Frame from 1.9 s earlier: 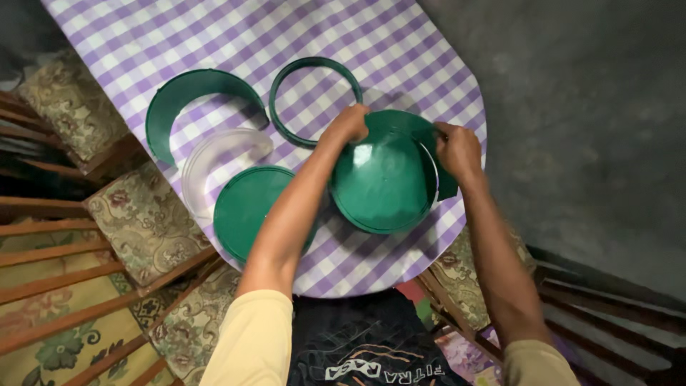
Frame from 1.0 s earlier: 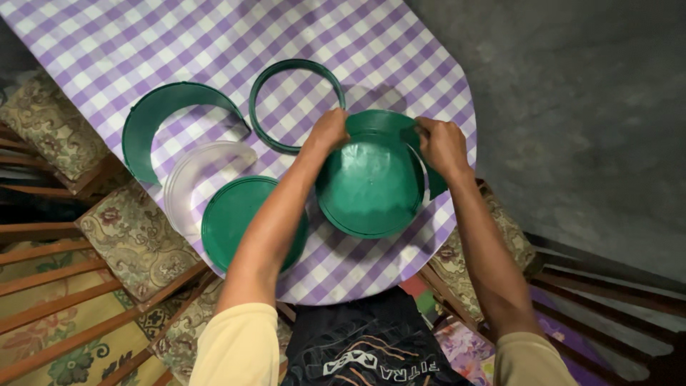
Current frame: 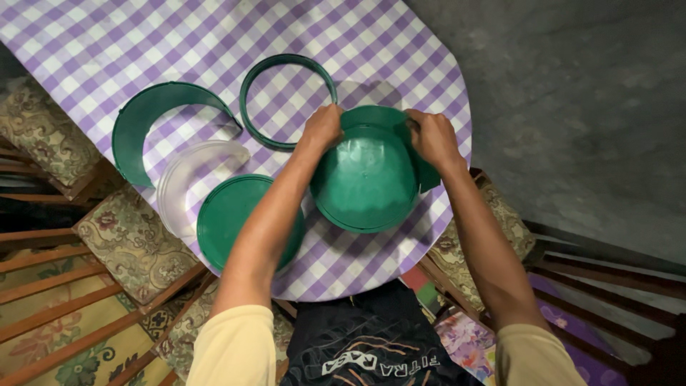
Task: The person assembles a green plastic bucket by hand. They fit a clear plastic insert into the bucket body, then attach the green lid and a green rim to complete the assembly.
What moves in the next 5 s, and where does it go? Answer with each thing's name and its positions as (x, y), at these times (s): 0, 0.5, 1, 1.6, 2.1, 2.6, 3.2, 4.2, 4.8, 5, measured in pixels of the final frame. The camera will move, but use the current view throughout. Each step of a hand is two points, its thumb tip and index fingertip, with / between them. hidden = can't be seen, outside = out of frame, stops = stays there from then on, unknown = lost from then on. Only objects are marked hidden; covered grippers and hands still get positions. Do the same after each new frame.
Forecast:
green curved bucket wall panel: (381, 117) (380, 117) (389, 124) (396, 128) (395, 128) (385, 120) (387, 119) stops
left hand: (337, 131)/(340, 123) (338, 131)/(341, 124) (376, 118)/(390, 98) (394, 116)/(404, 117) (394, 115)/(408, 111) (413, 180)/(416, 164) (414, 214)/(414, 193) (423, 202)/(422, 190) (422, 204)/(421, 190) (422, 203)/(420, 185)
right hand: (413, 125)/(405, 111) (411, 125)/(406, 115) (403, 130)/(401, 117) (406, 133)/(411, 133) (409, 135)/(413, 134) (425, 165)/(434, 155) (434, 164)/(437, 160) (436, 168)/(441, 143) stops

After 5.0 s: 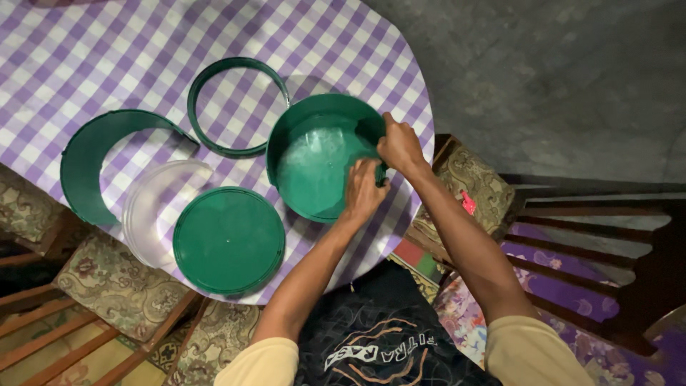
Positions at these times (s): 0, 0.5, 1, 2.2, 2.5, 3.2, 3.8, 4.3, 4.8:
green curved bucket wall panel: (336, 107) (331, 105) (324, 101) (320, 110) (322, 108) (331, 105) stops
left hand: (385, 180)/(379, 162) (388, 180)/(378, 160) (275, 108)/(279, 108) (264, 131)/(271, 146) (265, 130)/(273, 141) (266, 154)/(275, 152) (272, 161)/(277, 154) (277, 170)/(282, 166) (283, 185)/(280, 173)
right hand: (387, 139)/(386, 118) (385, 139)/(386, 114) (344, 88)/(349, 97) (365, 102)/(371, 120) (369, 114)/(371, 115) (398, 139)/(391, 138) (399, 142)/(389, 139) (400, 147)/(389, 146) (390, 169)/(391, 165)

